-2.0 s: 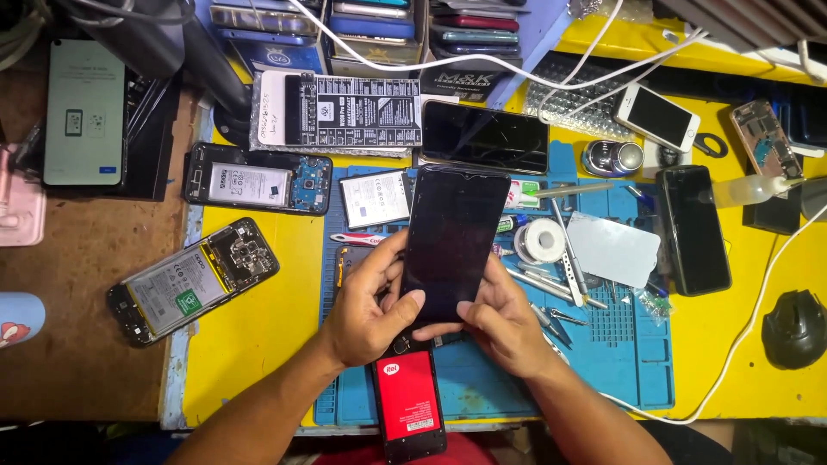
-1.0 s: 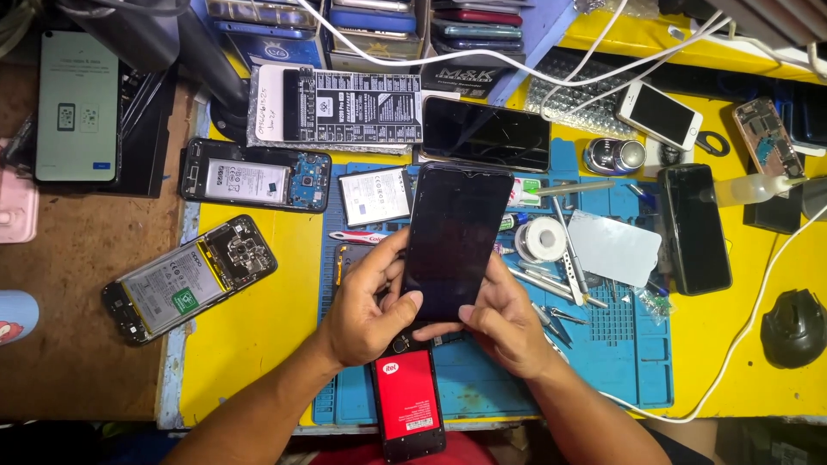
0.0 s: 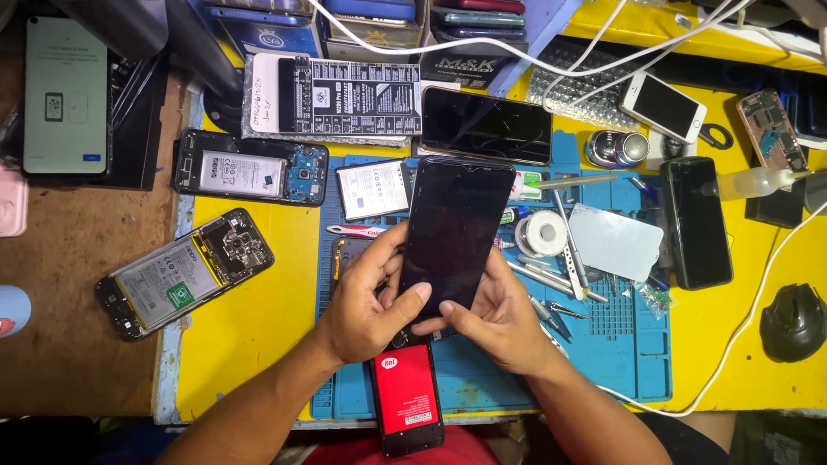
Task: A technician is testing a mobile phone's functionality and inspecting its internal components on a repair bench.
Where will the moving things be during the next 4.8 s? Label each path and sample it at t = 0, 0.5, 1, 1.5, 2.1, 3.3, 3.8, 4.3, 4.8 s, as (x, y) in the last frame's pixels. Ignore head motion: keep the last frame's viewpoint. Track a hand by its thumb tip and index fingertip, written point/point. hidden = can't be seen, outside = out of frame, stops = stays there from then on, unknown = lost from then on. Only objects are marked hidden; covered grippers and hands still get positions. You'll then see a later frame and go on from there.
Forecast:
right hand: (439, 307)/(441, 235) (440, 313)/(445, 238) (437, 314)/(442, 239) (450, 310)/(440, 235) (455, 313)/(442, 236) (454, 314)/(438, 239) (455, 312)/(441, 238) (455, 304)/(441, 239) (450, 316)/(437, 239)

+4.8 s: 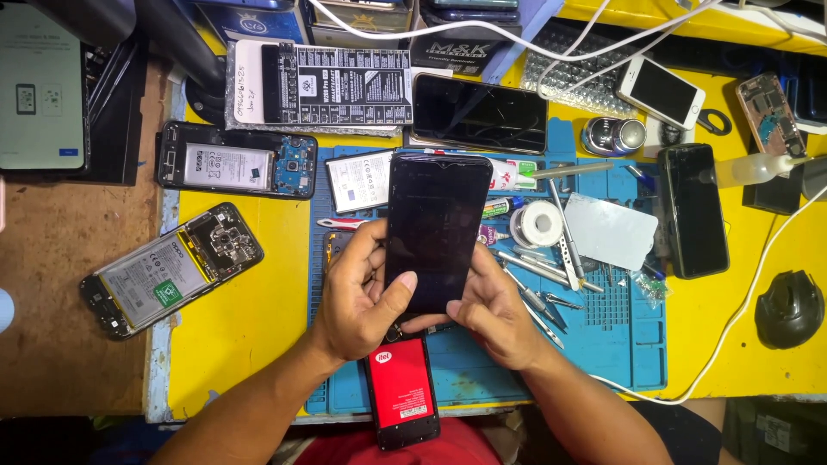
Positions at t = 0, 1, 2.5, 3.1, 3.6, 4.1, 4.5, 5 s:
black smartphone: (434, 234) (433, 233) (436, 236) (448, 205) (463, 216) (465, 214) (470, 204) (439, 230)
left hand: (410, 279)/(415, 236) (389, 271)/(410, 229) (394, 269)/(414, 228) (447, 364)/(469, 326) unknown
right hand: (446, 309)/(432, 231) (450, 306)/(430, 232) (461, 295)/(435, 234) (462, 265)/(449, 223) (488, 268)/(468, 212) (487, 270)/(466, 213) (478, 265)/(459, 221) (459, 276)/(438, 218)

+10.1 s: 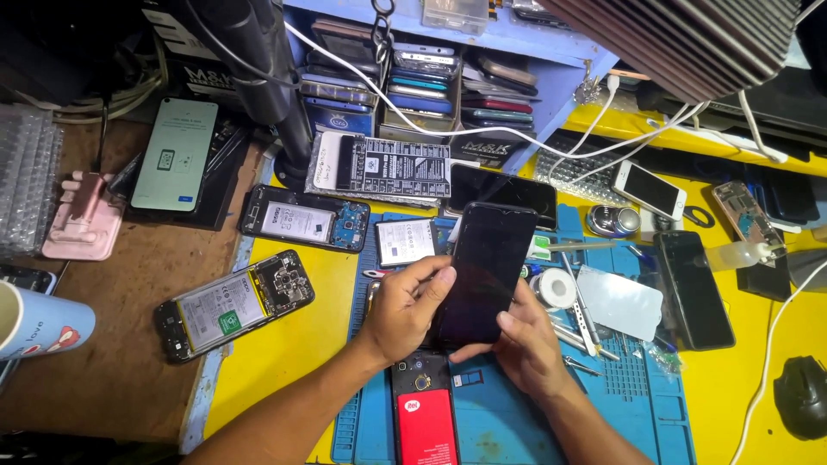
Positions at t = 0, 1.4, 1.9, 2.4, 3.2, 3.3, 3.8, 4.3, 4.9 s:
black smartphone: (485, 275) (503, 260) (508, 264) (510, 263) (514, 264) (514, 265) (513, 265) (512, 266) (518, 261)
black battery activation board with white print: (393, 165) (393, 165) (393, 165) (393, 165) (393, 165) (398, 156) (394, 153) (391, 158) (386, 224)
left hand: (449, 277)/(456, 263) (377, 212)/(382, 199) (371, 193)/(365, 189) (373, 189)/(359, 184) (379, 174)/(376, 179) (381, 170)/(380, 178) (376, 169)/(378, 182) (370, 173)/(373, 182) (355, 195)/(371, 201)
right hand: (498, 316)/(480, 270) (521, 307)/(500, 257) (529, 307)/(506, 261) (527, 307)/(505, 265) (530, 313)/(507, 266) (529, 313)/(507, 267) (530, 311)/(506, 266) (529, 312)/(506, 265) (534, 308)/(515, 261)

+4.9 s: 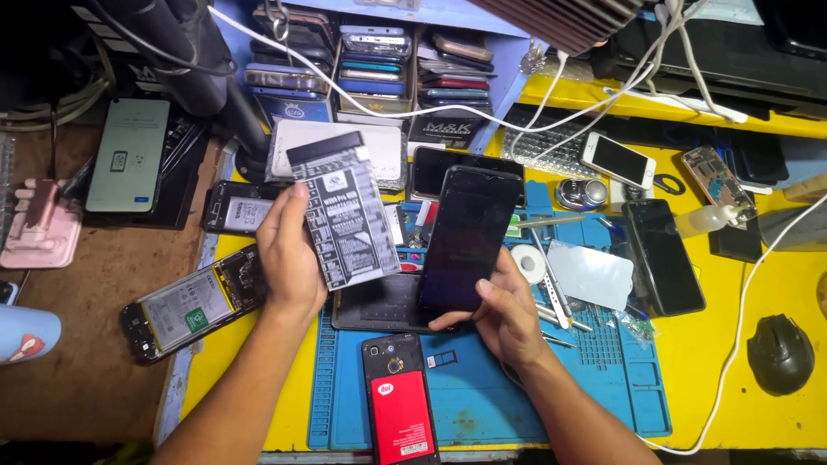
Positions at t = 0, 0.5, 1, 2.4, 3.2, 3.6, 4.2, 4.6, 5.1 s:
black battery activation board with white print: (344, 212) (367, 262) (368, 262) (360, 258) (357, 258) (360, 262) (360, 262) (361, 260) (359, 230)
left hand: (299, 183)/(318, 189) (314, 236)/(338, 247) (321, 236)/(345, 236) (317, 234)/(340, 236) (317, 234)/(338, 238) (319, 236)/(342, 238) (319, 238)/(341, 237) (320, 237)/(340, 236) (321, 213)/(335, 210)
right hand: (483, 284)/(466, 239) (494, 281)/(479, 236) (491, 281)/(476, 234) (489, 286)/(473, 236) (491, 286)/(475, 236) (491, 287)/(477, 234) stops

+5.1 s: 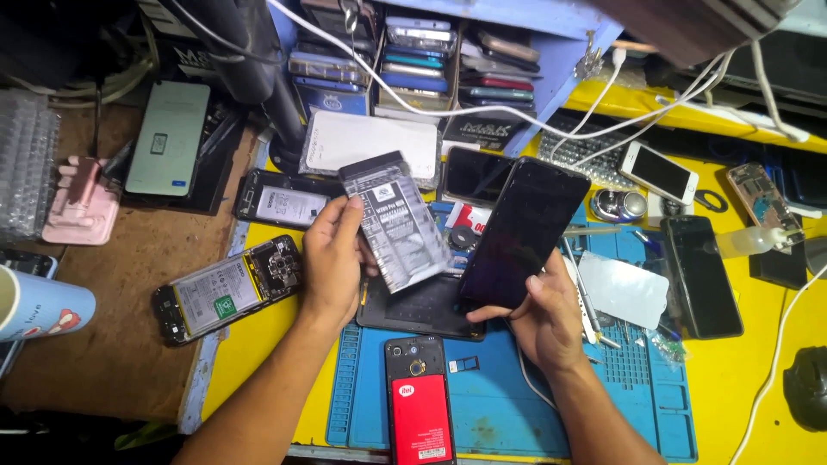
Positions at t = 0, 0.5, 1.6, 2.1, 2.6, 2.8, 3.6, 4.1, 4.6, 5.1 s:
black smartphone: (519, 235) (519, 242) (489, 251) stops
black battery activation board with white print: (395, 222) (388, 141) stops
left hand: (357, 204)/(369, 201) (388, 214)/(381, 186) (455, 296)/(460, 232) (447, 301)/(457, 235) (450, 303)/(458, 234) (455, 293)/(459, 234) (446, 300)/(456, 233) stops
right hand: (533, 286)/(519, 236) (532, 284)/(516, 238) (493, 307)/(488, 250) (494, 291)/(485, 250) (476, 296)/(483, 256) (478, 300)/(483, 254) (484, 310)/(484, 250) stops

